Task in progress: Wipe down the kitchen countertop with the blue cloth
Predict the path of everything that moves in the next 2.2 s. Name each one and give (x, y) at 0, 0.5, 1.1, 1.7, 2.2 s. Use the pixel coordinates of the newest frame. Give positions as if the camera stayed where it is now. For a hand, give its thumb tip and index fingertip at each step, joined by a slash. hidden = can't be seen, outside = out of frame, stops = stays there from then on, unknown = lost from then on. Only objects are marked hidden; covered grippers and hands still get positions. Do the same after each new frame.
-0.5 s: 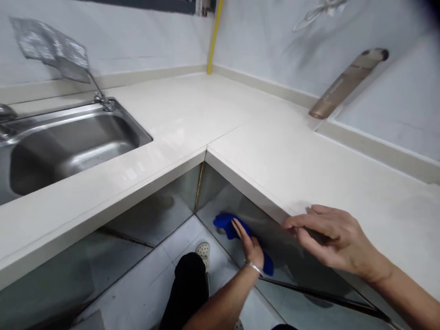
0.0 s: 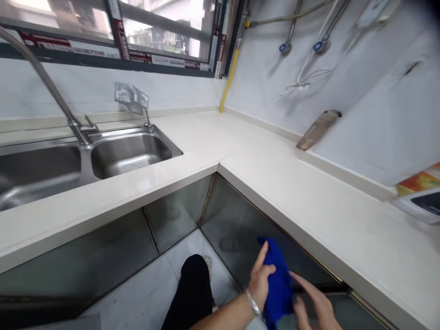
blue cloth: (277, 282) (259, 308) (279, 254) (271, 249) (251, 218)
left hand: (273, 265)/(277, 263) outside/(277, 310) (267, 206)/(281, 201) (276, 188)/(272, 175) (271, 184)/(271, 175)
right hand: (295, 296)/(295, 277) (274, 311)/(262, 300) (275, 263)/(266, 248) (260, 249)/(250, 235) (243, 218)/(234, 206)

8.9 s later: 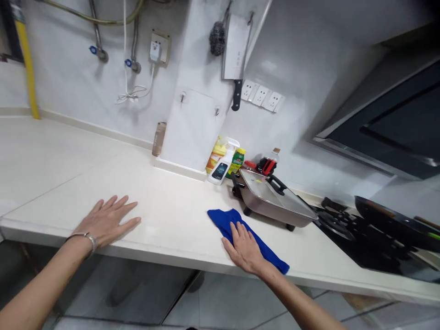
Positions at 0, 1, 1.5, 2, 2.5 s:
blue cloth: (244, 238) (185, 193) (149, 221) (228, 261) (144, 241)
left hand: (137, 221)/(135, 204) (136, 217)/(130, 201) (109, 204)/(106, 189) (20, 231)/(17, 211) outside
right hand: (224, 238)/(233, 222) (161, 191)/(175, 184) (128, 236)/(129, 217) (218, 280)/(208, 258) (122, 265)/(119, 239)

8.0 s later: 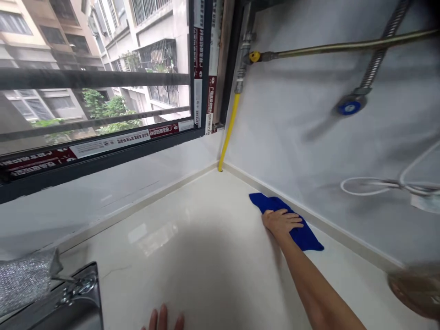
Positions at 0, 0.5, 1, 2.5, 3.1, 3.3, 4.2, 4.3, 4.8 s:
blue cloth: (285, 220) (216, 195) (156, 225) outside hidden hidden outside hidden hidden
right hand: (271, 214)/(285, 211) (205, 196)/(211, 187) (137, 232)/(146, 215) outside unknown

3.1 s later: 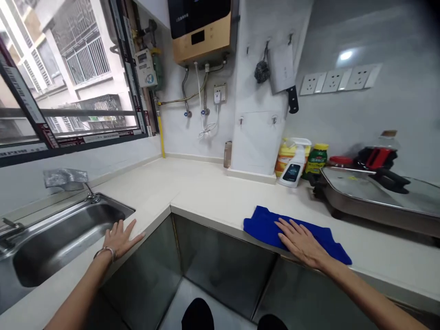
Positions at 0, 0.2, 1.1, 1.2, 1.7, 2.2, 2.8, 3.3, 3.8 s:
blue cloth: (296, 236) (281, 233) (142, 225) (128, 238) (66, 299) (147, 225) (182, 216) (244, 230) (310, 252)
left hand: (143, 234)/(133, 221) (144, 233)/(144, 221) (16, 251)/(31, 244) (29, 245)/(47, 241) (77, 272)/(82, 251) (157, 217)/(154, 208) (184, 222)/(188, 207) (242, 237)/(248, 222) (315, 262)/(323, 243)
right hand: (279, 237)/(274, 224) (262, 236)/(261, 223) (126, 234)/(128, 224) (106, 252)/(109, 238) (60, 307)/(54, 300) (151, 223)/(144, 217) (193, 220)/(185, 212) (255, 241)/(245, 226) (336, 270)/(324, 246)

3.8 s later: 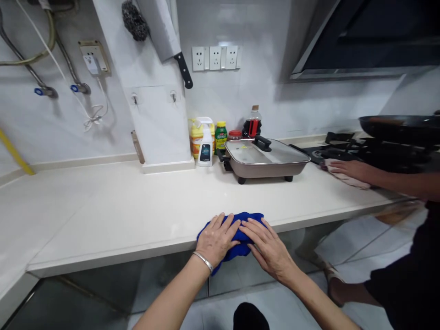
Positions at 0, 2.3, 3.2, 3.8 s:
blue cloth: (232, 237) (257, 199) (217, 182) (222, 205)
right hand: (252, 244)/(240, 228) (241, 192)/(246, 187) (204, 179)/(206, 174) (206, 201)/(205, 192)

